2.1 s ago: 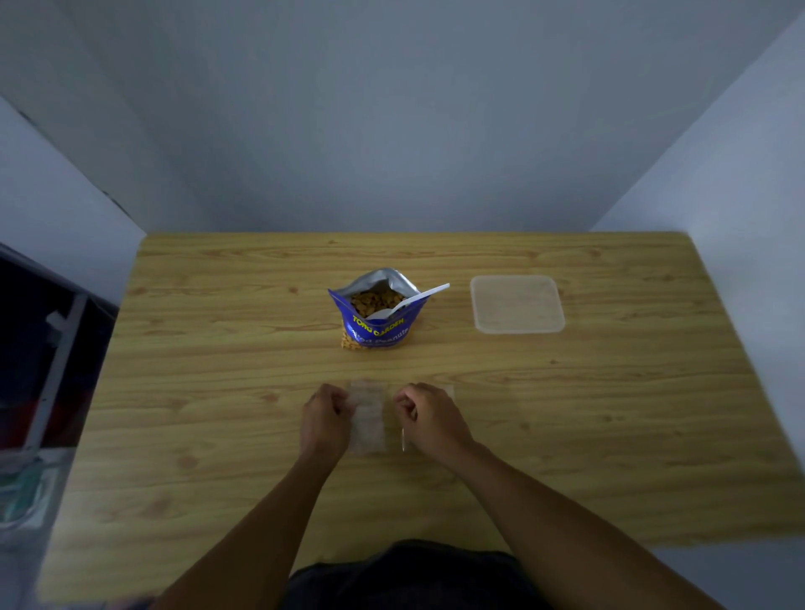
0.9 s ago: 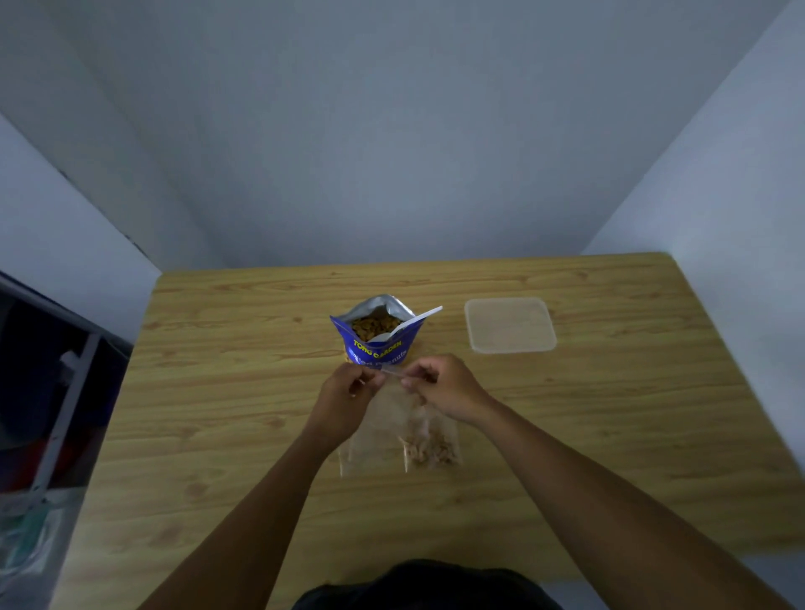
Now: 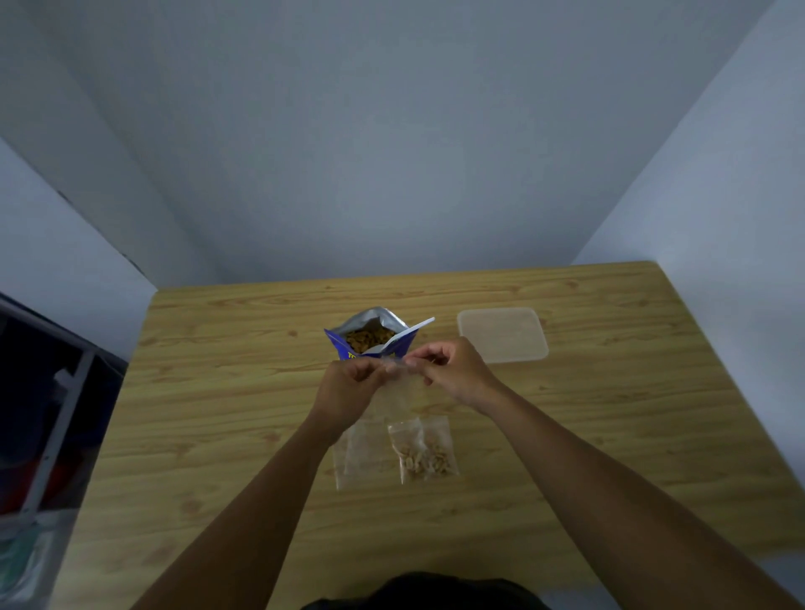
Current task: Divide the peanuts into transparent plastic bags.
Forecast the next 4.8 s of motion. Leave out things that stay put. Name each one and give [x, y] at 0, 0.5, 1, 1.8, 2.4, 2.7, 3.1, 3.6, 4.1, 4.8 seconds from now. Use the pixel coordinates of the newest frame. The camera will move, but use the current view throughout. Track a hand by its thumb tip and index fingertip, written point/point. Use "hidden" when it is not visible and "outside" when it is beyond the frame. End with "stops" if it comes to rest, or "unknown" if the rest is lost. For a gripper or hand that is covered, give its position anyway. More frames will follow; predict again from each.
white plastic spoon: [401, 335] [401, 335] [401, 335] [401, 335] [399, 335] [381, 333] [386, 334] [386, 337] [385, 334] [418, 310]
small transparent zip bag: [396, 387] [395, 392] [392, 386] [388, 364] [340, 354] [327, 352] [332, 354] [336, 360] [336, 358] [337, 336]
left hand: [393, 369]/[397, 369] [397, 380]/[384, 377] [398, 355]/[386, 371] [416, 376]/[389, 337] [359, 356]/[344, 334] [351, 356]/[337, 330] [350, 360]/[340, 332] [352, 363]/[340, 334] [348, 360]/[331, 329] [351, 339]/[342, 318]
right hand: [406, 360]/[406, 360] [402, 368]/[402, 371] [400, 360]/[404, 370] [403, 354]/[404, 357] [420, 320]/[435, 327] [389, 322]/[390, 318] [396, 323]/[393, 322] [395, 325]/[392, 329] [402, 319]/[399, 333] [445, 302]/[441, 304]

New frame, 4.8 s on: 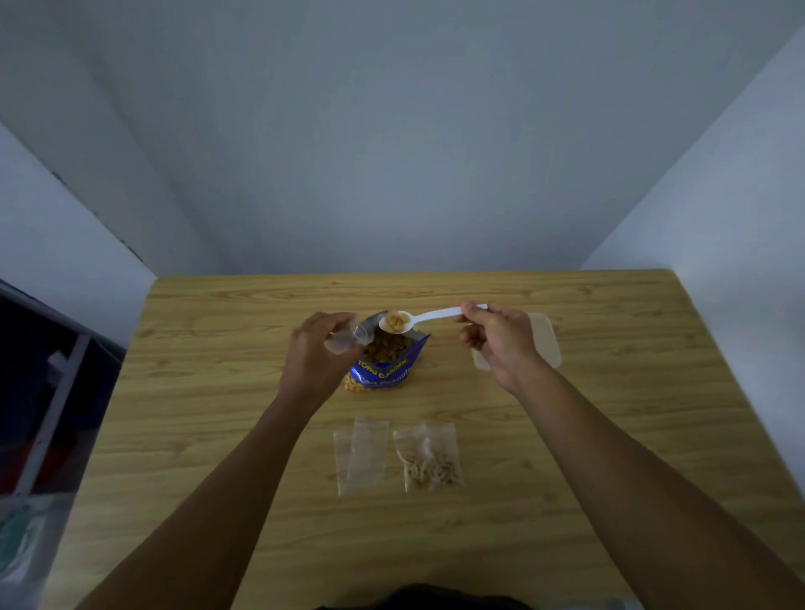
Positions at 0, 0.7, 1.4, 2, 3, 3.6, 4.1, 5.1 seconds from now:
white plastic spoon: [433, 314] [408, 298] [410, 337] [399, 344] [411, 335] [412, 303] [398, 285] [413, 342]
small transparent zip bag: [347, 338] [365, 324] [340, 348] [339, 349] [337, 349] [348, 333] [352, 326] [414, 421]
left hand: [361, 342]/[353, 319] [376, 334]/[372, 308] [354, 346]/[343, 326] [355, 344]/[343, 326] [350, 346]/[339, 326] [363, 340]/[356, 315] [367, 331]/[360, 312] [395, 401]/[400, 402]
right hand: [462, 308]/[458, 309] [427, 285]/[419, 284] [414, 323]/[412, 328] [412, 326]/[409, 334] [436, 322]/[432, 327] [437, 285]/[434, 292] [421, 267]/[412, 267] [421, 399]/[423, 398]

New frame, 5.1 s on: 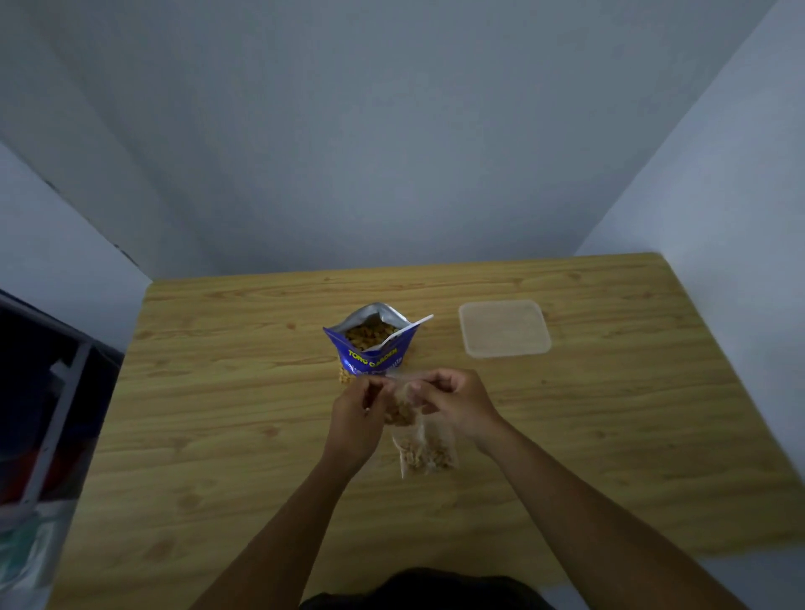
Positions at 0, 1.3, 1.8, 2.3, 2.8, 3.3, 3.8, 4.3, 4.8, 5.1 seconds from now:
white plastic spoon: [400, 332] [400, 332] [400, 332] [400, 332] [400, 332] [400, 332] [400, 332] [400, 332] [398, 331] [380, 320]
small transparent zip bag: [400, 402] hidden [430, 438] stops
small transparent zip bag: hidden [373, 445] [375, 437] [387, 414] [391, 398] [398, 382] [382, 370] [375, 366] [326, 350] [326, 346]
left hand: [387, 389]/[391, 390] [358, 433]/[356, 428] [365, 426]/[365, 425] [385, 408]/[382, 408] [394, 386]/[370, 397] [391, 384]/[382, 398] [409, 376]/[380, 348] [398, 377]/[377, 348] [344, 356]/[325, 333] [342, 349]/[329, 328]
right hand: [413, 387]/[414, 385] [401, 432]/[394, 420] [388, 416]/[386, 416] [397, 385]/[394, 387] [394, 383]/[405, 386] [406, 373]/[411, 375] [398, 363]/[402, 367] [388, 354]/[403, 361] [408, 312]/[412, 319] [386, 306]/[386, 304]

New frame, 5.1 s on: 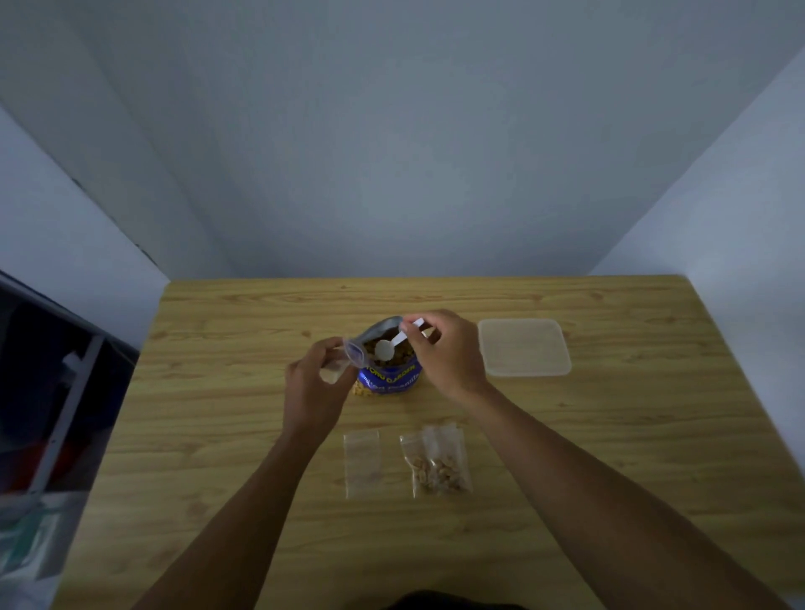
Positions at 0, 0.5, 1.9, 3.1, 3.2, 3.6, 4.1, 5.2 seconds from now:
white plastic spoon: [400, 337] [411, 340] [432, 338] [407, 300] [420, 291] [410, 345] [410, 346] [416, 340]
small transparent zip bag: [343, 360] [335, 359] [349, 359] [362, 337] [355, 339] [343, 351] [350, 353] [340, 354]
left hand: [360, 364]/[347, 342] [350, 361]/[340, 338] [372, 363]/[356, 339] [382, 343]/[371, 328] [372, 343]/[358, 326] [368, 357]/[358, 342] [372, 362]/[358, 340] [371, 365]/[348, 334]
right hand: [408, 322]/[407, 320] [414, 338]/[413, 335] [461, 327]/[457, 333] [426, 284]/[421, 278] [442, 275]/[440, 271] [412, 342]/[412, 334] [416, 329]/[417, 330] [439, 330]/[436, 330]

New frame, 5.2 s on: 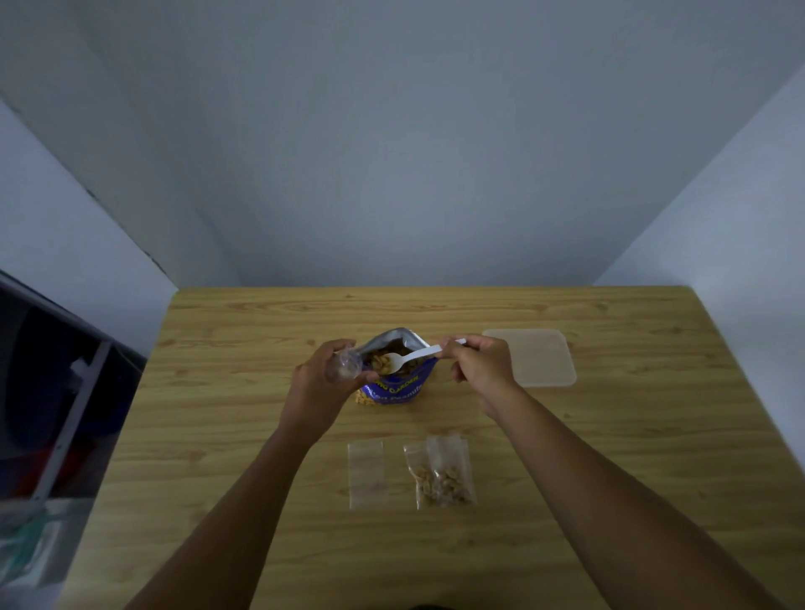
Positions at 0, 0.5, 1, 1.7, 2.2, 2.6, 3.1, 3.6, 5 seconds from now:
white plastic spoon: [421, 352] [434, 331] [400, 323] [427, 357] stops
small transparent zip bag: [346, 366] [356, 360] [374, 351] [372, 407] [435, 426] [473, 460] [486, 466] [491, 473] [491, 473]
small transparent zip bag: [366, 474] [366, 474] [366, 474] [366, 474] [366, 474] [366, 474] [369, 469] [394, 478] [420, 393]
left hand: [377, 378]/[354, 346] [385, 372]/[360, 348] [404, 356]/[381, 337] [354, 379]/[366, 398] [413, 398]/[415, 410] [439, 437]/[439, 442] [375, 463]/[342, 452] [388, 473]/[382, 467] [415, 369]/[398, 374]
right hand: [444, 342]/[441, 343] [460, 320]/[460, 323] [411, 312]/[406, 310] [445, 350]/[457, 340] [444, 414]/[443, 415] [483, 443]/[485, 452] [489, 447]/[504, 438] [434, 468]/[431, 452] [440, 378]/[443, 382]

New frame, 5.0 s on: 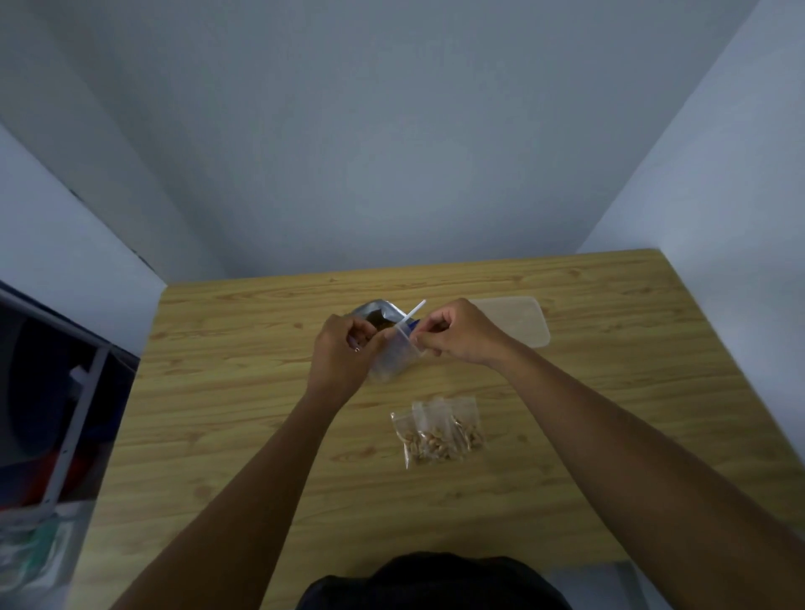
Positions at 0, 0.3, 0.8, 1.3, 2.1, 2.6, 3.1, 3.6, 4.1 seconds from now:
small transparent zip bag: [394, 351] [407, 359] [411, 352] [409, 354] [405, 366] [404, 371] [407, 371] [399, 362] [394, 361]
left hand: [389, 332]/[374, 338] [404, 329]/[406, 358] [406, 344]/[419, 362] [410, 353]/[418, 359] [407, 353]/[412, 363] [405, 356]/[412, 365] [407, 355]/[411, 367] [423, 382]/[397, 351] [405, 368]/[400, 344]
right hand: [415, 340]/[418, 343] [410, 346]/[412, 347] [414, 359]/[416, 357] [411, 360]/[413, 351] [412, 357]/[427, 376] [407, 363]/[431, 378] [413, 355]/[416, 372] [416, 347]/[420, 350] [405, 350]/[409, 349]

